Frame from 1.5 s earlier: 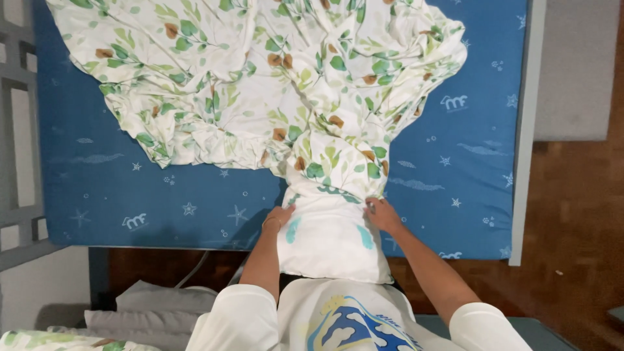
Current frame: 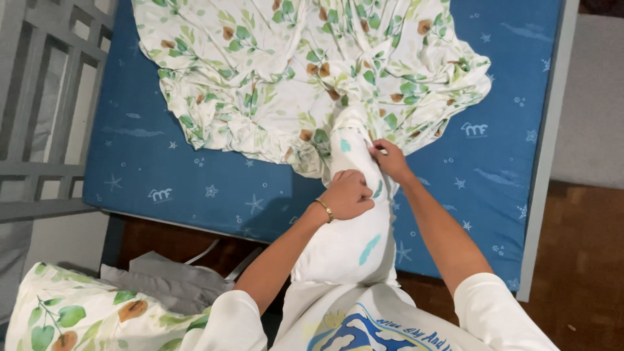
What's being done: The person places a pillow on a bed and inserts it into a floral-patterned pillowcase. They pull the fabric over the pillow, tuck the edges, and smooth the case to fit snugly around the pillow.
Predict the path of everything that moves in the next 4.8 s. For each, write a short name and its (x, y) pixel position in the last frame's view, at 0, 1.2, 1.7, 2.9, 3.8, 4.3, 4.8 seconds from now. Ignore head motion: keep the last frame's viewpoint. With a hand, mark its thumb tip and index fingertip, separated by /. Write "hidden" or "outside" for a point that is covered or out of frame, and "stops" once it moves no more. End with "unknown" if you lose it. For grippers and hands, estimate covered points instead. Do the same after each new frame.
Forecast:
white pillow with teal print: (349, 216) (341, 209) (342, 212) (337, 227) (328, 224) (325, 228) (323, 228)
floral pillowcase: (351, 115) (339, 122) (335, 126) (332, 141) (324, 144) (324, 147) (326, 151)
left hand: (372, 206)/(357, 205) (327, 138)/(327, 132) (331, 158)/(334, 157) (316, 178)/(318, 178) (306, 184)/(308, 182) (306, 180)/(306, 175) (310, 195)/(315, 192)
right hand: (368, 149)/(371, 145) (362, 163)/(362, 161) (362, 164)/(363, 160) (337, 179)/(347, 166) (347, 176)/(347, 163) (338, 180)/(334, 178) (339, 182)/(337, 178)

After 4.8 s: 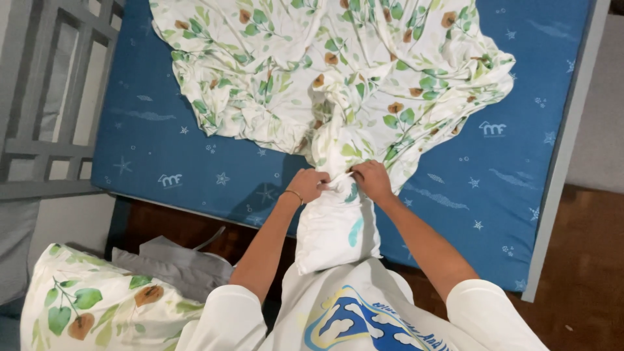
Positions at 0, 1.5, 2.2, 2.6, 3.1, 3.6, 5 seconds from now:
floral pillowcase: (341, 142) (329, 146) (326, 153) (318, 146) (320, 149) (318, 146) (319, 137)
left hand: (323, 186)/(327, 184) (328, 185)/(323, 182) (311, 192)/(307, 188) (301, 187)/(300, 178) (308, 182)/(307, 182) (294, 185)/(293, 183) (330, 173)/(323, 159)
right hand: (353, 175)/(351, 170) (346, 186)/(343, 182) (346, 197)/(345, 195) (353, 203)/(359, 206) (358, 199)/(362, 200) (359, 199)/(361, 199) (356, 178)/(359, 177)

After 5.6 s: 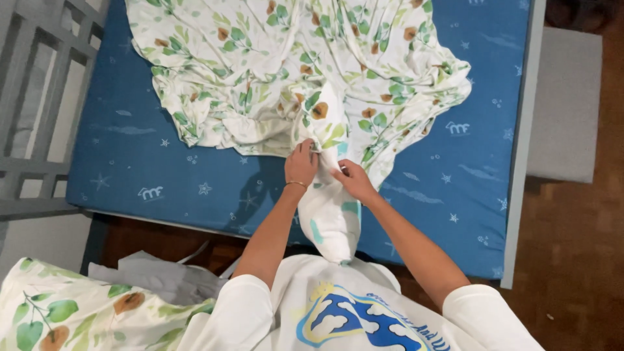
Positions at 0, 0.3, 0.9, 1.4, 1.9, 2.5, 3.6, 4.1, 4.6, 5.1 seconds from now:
white pillow with teal print: (331, 203) (329, 210) (325, 220) (325, 203) (324, 201) (335, 201) (320, 196) (350, 195) (349, 212) (344, 203)
floral pillowcase: (320, 117) (312, 127) (302, 139) (297, 134) (295, 133) (305, 137) (300, 121) (302, 141) (303, 146) (288, 151)
left hand: (314, 155)/(312, 143) (320, 168)/(320, 164) (319, 179)/(320, 177) (311, 174)/(311, 172) (301, 173)/(301, 171) (318, 183)/(319, 181) (312, 137)/(292, 126) (295, 159)/(288, 163) (321, 168)/(322, 170) (301, 176)/(296, 175)
right hand: (333, 172)/(334, 169) (324, 180)/(330, 175) (310, 198)/(313, 195) (327, 164)/(324, 151) (330, 164)/(324, 164) (341, 177)/(358, 175) (329, 193)/(338, 188) (336, 184)/(345, 187) (328, 196)/(336, 198) (324, 195)/(334, 198)

